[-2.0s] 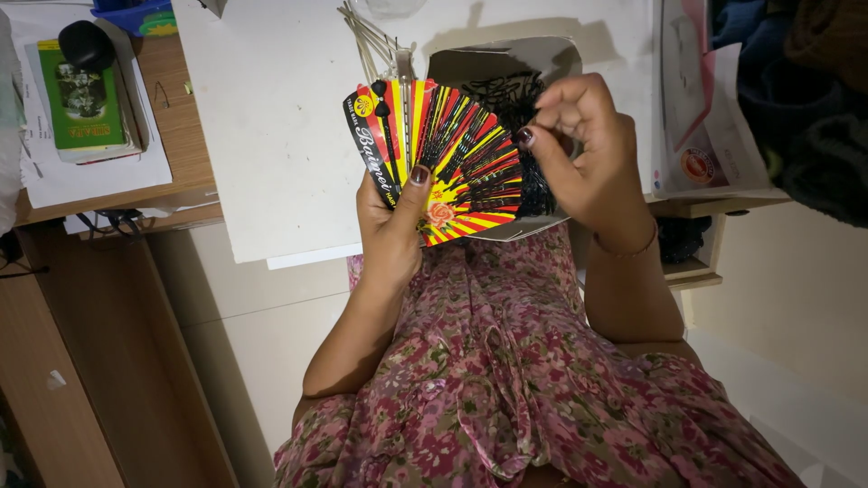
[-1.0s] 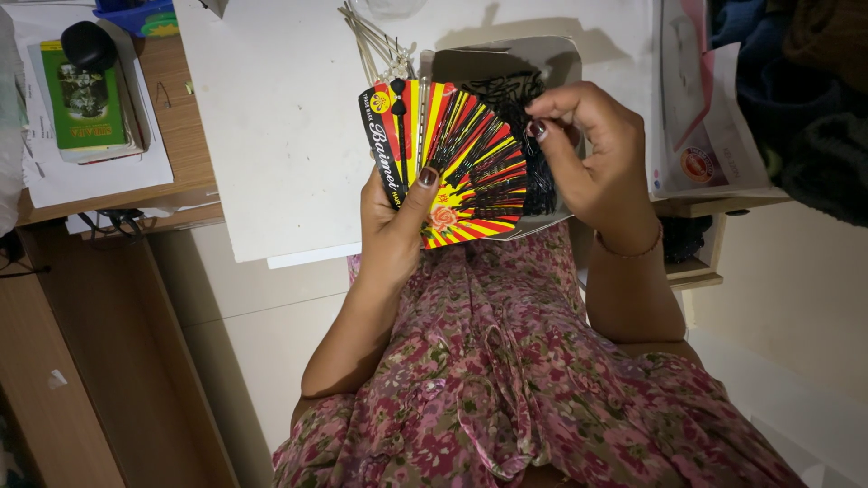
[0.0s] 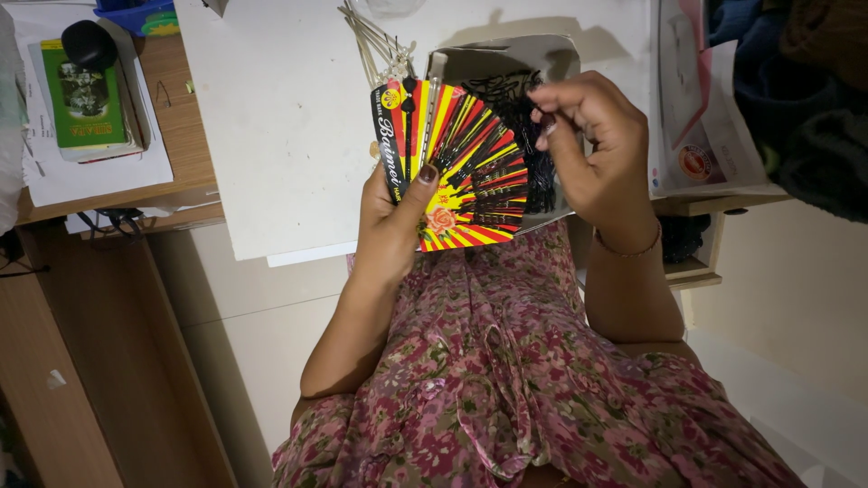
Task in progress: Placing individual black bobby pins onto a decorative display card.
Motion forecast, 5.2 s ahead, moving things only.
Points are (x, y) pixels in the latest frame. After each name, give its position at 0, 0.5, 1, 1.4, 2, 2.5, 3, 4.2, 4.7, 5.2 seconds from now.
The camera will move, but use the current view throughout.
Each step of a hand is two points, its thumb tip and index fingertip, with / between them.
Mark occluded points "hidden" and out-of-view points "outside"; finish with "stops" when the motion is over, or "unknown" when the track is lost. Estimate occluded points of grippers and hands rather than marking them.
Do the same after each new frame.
red and yellow fan-shaped hairpin card: (449, 163) (447, 161) (448, 161) (448, 161) (452, 163) (457, 167) (464, 174) (468, 175) stops
black bobby pin: hidden hidden hidden hidden (526, 120) (521, 124) (516, 134) (530, 120) (504, 146) (508, 146)
left hand: (432, 172)/(428, 133) (428, 170)/(422, 136) (428, 169)/(422, 135) (428, 169)/(424, 137) (436, 169)/(436, 135) (440, 174)/(443, 144) (447, 185)/(455, 151) (450, 187)/(458, 149) (454, 189)/(467, 158) (443, 179)/(459, 151)
right hand: (553, 114)/(533, 100) (550, 117)/(533, 92) (548, 121)/(541, 101) (547, 121)/(538, 102) (555, 118)/(532, 117) (547, 122)/(529, 117) (549, 136)/(526, 131) (558, 118)/(544, 111) (518, 155)/(513, 140) (518, 154)/(518, 150)

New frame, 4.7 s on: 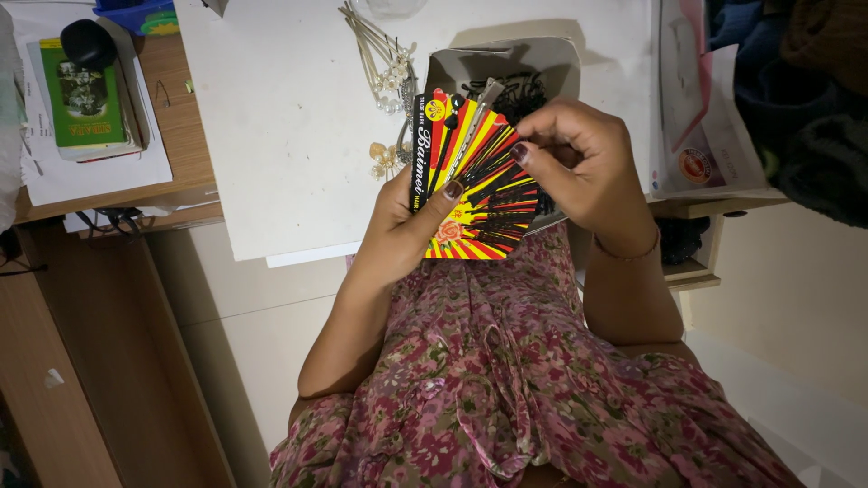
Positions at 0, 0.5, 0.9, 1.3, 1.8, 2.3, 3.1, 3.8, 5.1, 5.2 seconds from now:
red and yellow fan-shaped hairpin card: (473, 178) (475, 176) (475, 176) (469, 177) (469, 184) (474, 194) (475, 195) (471, 184) stops
black bobby pin: (505, 145) (509, 145) (509, 147) (522, 124) (524, 123) (517, 147) (532, 129) (535, 120) stops
left hand: (454, 189)/(468, 158) (444, 179)/(459, 151) (444, 178)/(459, 159) (439, 171)/(452, 146) (439, 173)/(454, 143) (448, 185)/(465, 165) (452, 188)/(465, 170) (441, 177)/(455, 156) (447, 181)/(463, 161) (447, 181)/(461, 160)
right hand: (519, 154)/(513, 139) (518, 153)/(519, 149) (518, 156)/(519, 150) (554, 123)/(531, 114) (552, 124)/(532, 114) (544, 137)/(521, 141) (560, 116)/(538, 115) (564, 110)/(546, 114) (533, 120)/(555, 109) (553, 110)/(551, 113)

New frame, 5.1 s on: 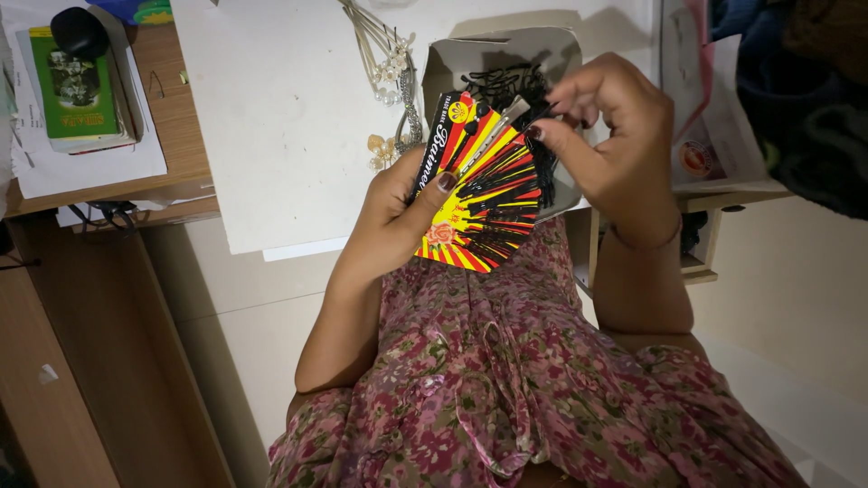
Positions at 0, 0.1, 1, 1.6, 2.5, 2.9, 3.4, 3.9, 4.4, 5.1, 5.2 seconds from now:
red and yellow fan-shaped hairpin card: (479, 183) (477, 182) (464, 168) (462, 164) (461, 160) (441, 148) (415, 122) (412, 113) (411, 107) (398, 111) (399, 111)
left hand: (447, 177)/(464, 157) (448, 177)/(462, 156) (435, 163)/(447, 133) (428, 162)/(440, 120) (421, 156)/(435, 120) (412, 149)/(413, 116) (406, 148)/(396, 111) (397, 147)/(380, 106) (408, 154)/(388, 110) (413, 156)/(381, 103) (414, 156)/(384, 103)
right hand: (534, 116)/(557, 105) (555, 105)/(553, 109) (541, 115)/(508, 98) (495, 159)/(492, 141) (472, 156)/(482, 132) (497, 126)/(496, 121) (536, 84)/(523, 88) (549, 94)/(546, 72) (553, 98)/(546, 83) (551, 119)/(551, 53) (551, 124)/(545, 62)

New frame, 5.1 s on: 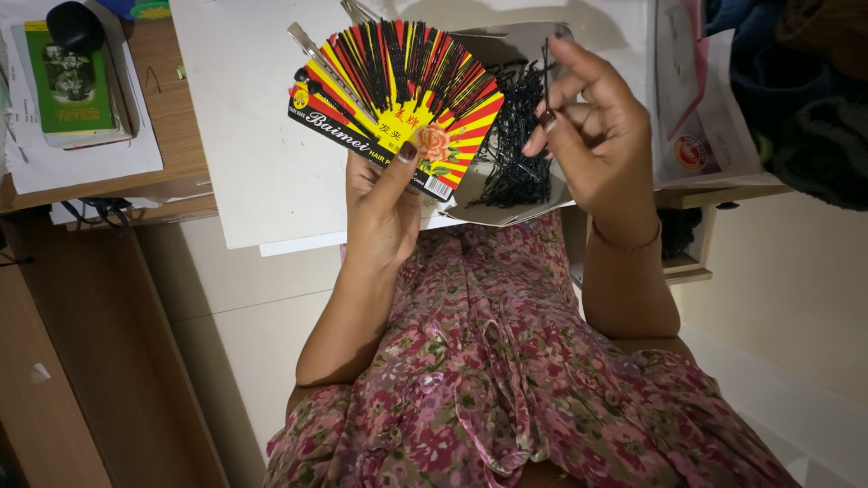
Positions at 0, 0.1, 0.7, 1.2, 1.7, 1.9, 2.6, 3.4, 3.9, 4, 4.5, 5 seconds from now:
black bobby pin: (547, 76) (545, 77) (539, 81) (537, 93) (474, 159) (485, 151) (462, 157) (552, 93) (546, 112) (543, 115) (531, 132) (550, 117)
left hand: (412, 153)/(380, 99) (413, 153)/(383, 99) (413, 151)/(384, 100) (417, 148)/(384, 103) (442, 145)/(433, 129) (429, 141)/(397, 121) (444, 147)/(393, 114) (424, 151)/(390, 109) (418, 152)/(396, 118) (416, 151)/(394, 114) (418, 154)/(402, 118) (415, 152)/(392, 112)
right hand: (551, 116)/(552, 49) (551, 121)/(546, 58) (555, 113)/(545, 88) (552, 114)/(546, 107) (499, 160)/(495, 161) (517, 152)/(507, 154) (488, 171)/(474, 155) (595, 96)/(573, 92) (587, 106)/(567, 108) (584, 110)/(567, 113) (566, 124)/(548, 128) (588, 105)/(569, 109)

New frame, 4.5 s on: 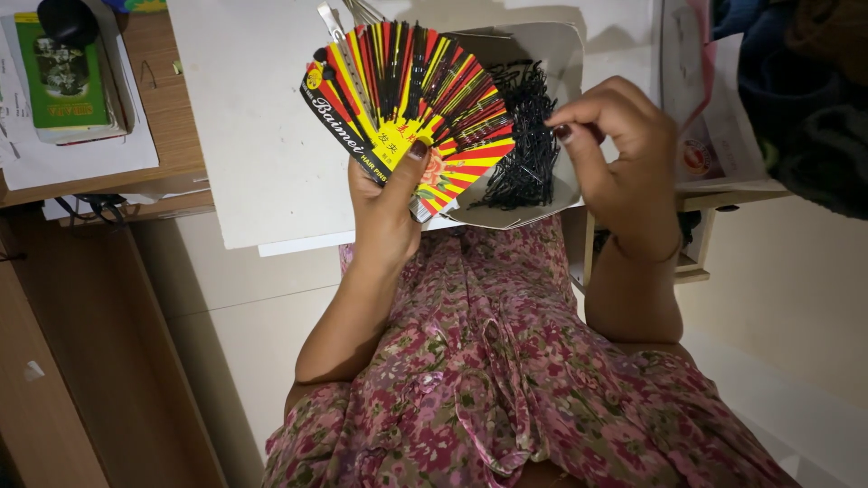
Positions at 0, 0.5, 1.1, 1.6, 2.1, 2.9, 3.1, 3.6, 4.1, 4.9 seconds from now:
black bobby pin: (533, 130) (552, 114) (533, 127) (543, 123) (535, 129) (547, 118) (547, 117) (544, 120) (531, 124) (534, 123)
left hand: (419, 151)/(402, 114) (416, 149)/(393, 108) (418, 151)/(398, 112) (417, 150)/(395, 113) (424, 151)/(402, 110) (419, 151)/(399, 113) (419, 150)/(394, 110) (415, 152)/(391, 110) (423, 153)/(398, 112) (437, 154)/(408, 109)
right hand: (569, 121)/(551, 126) (591, 103)/(572, 106) (572, 116)/(554, 122) (582, 113)/(565, 121) (571, 121)/(553, 124) (588, 109)/(569, 114) (587, 109)/(571, 113) (581, 112)/(569, 116) (572, 122)/(553, 120) (571, 117)/(556, 120)

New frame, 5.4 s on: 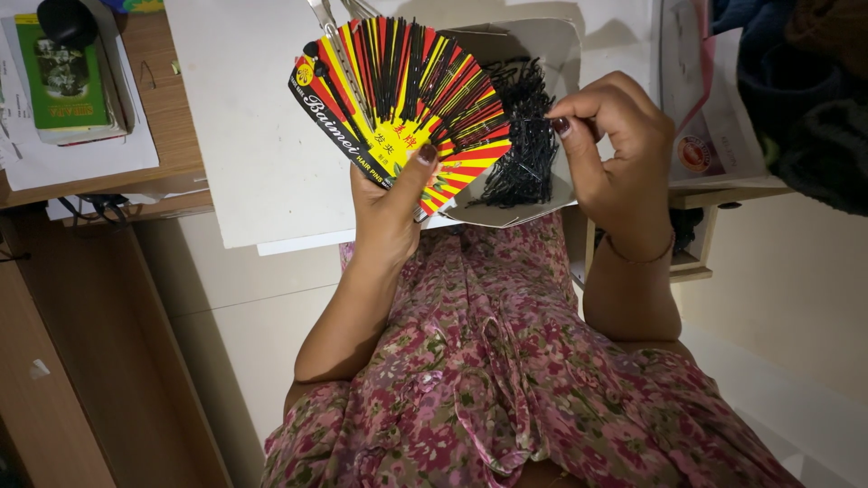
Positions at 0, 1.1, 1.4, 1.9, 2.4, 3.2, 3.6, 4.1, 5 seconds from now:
red and yellow fan-shaped hairpin card: (401, 110) (401, 108) (404, 109) (410, 112) (406, 112) (410, 123) (415, 127) (415, 123) (393, 115)
black bobby pin: (532, 119) (532, 126) (519, 130) (536, 128) (514, 131) (501, 140) hidden hidden hidden
left hand: (430, 154)/(406, 117) (423, 151)/(394, 111) (427, 153)/(401, 119) (431, 154)/(403, 113) (430, 155)/(397, 112) (446, 163)/(445, 198) (449, 181)/(445, 161) (451, 178)/(448, 154) (438, 157)/(406, 119)
right hand: (568, 113)/(552, 117) (566, 119)/(553, 124) (557, 124)/(541, 130) (575, 121)/(557, 129) (542, 124)/(533, 118) (508, 145)/(493, 154) (492, 135)/(473, 147) (497, 142)/(481, 157) (477, 167)/(490, 161)

